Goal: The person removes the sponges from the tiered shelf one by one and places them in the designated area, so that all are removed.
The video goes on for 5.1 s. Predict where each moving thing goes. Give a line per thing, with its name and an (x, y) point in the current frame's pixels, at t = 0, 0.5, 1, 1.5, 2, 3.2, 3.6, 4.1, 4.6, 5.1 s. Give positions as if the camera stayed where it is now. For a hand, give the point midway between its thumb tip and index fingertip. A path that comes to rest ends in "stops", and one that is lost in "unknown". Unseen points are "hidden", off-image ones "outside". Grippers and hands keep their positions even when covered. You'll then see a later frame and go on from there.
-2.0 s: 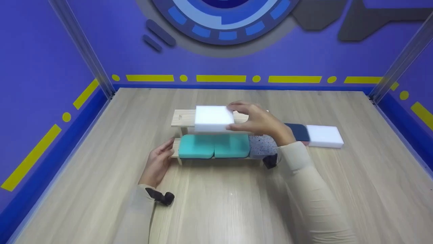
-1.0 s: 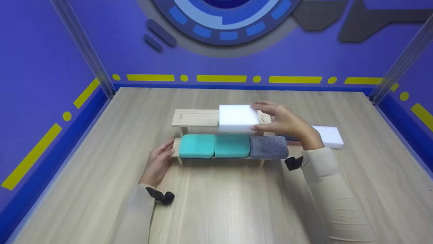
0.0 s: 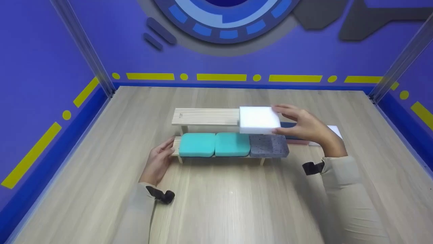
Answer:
white sponge: (260, 120) (270, 121) (282, 123) (293, 124) (304, 125) (309, 142) (306, 146) (302, 151) stops
right hand: (275, 123) (286, 125) (297, 127) (308, 128) (319, 130) (323, 145) (320, 149) (315, 152) stops

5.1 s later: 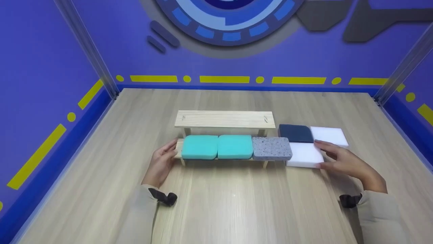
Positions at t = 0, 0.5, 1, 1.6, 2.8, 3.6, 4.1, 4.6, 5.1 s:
white sponge: (304, 155) (304, 155) (304, 155) (301, 163) stops
right hand: (317, 156) (317, 156) (318, 154) (317, 147) (281, 147) (272, 151) stops

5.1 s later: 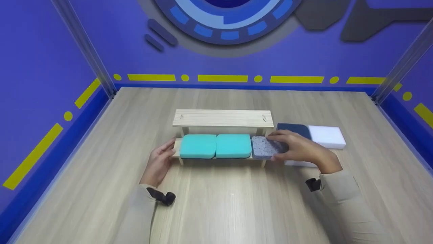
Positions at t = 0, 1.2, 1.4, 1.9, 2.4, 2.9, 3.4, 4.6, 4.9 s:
gray speckled sponge: (271, 148) (282, 148) (284, 147) (292, 146) (301, 145) (309, 145) (316, 146) (333, 151) (336, 151)
right hand: (272, 151) (283, 151) (286, 151) (293, 150) (302, 150) (310, 149) (317, 150) (335, 154) (337, 154)

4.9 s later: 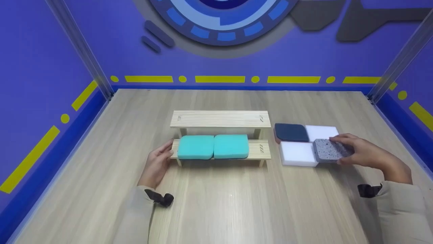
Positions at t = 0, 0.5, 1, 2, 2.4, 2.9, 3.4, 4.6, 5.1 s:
right hand: (334, 154) (338, 155) (336, 157) (333, 157) (332, 158) (332, 158) (332, 158) (324, 143) (313, 138)

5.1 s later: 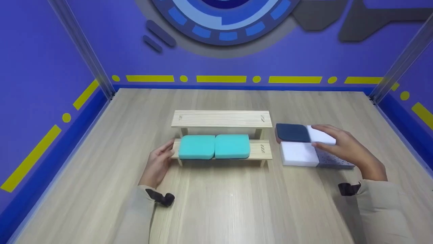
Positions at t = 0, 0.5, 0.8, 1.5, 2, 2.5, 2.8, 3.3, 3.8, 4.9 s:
right hand: (314, 138) (303, 136) (297, 135) (280, 136) (266, 142) (252, 145) (247, 147) (239, 149) (236, 152) (238, 154)

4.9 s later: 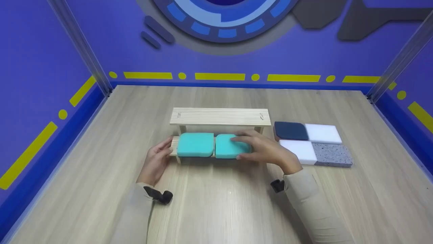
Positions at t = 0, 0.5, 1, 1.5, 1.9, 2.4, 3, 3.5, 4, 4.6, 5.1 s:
teal sponge: (233, 146) (237, 148) (240, 150) (243, 152) (248, 153) (253, 155) (258, 156) (262, 157) (267, 158) (273, 159) (279, 161)
right hand: (237, 151) (240, 153) (243, 155) (247, 157) (252, 159) (257, 160) (262, 162) (266, 163) (271, 164) (277, 166) (282, 167)

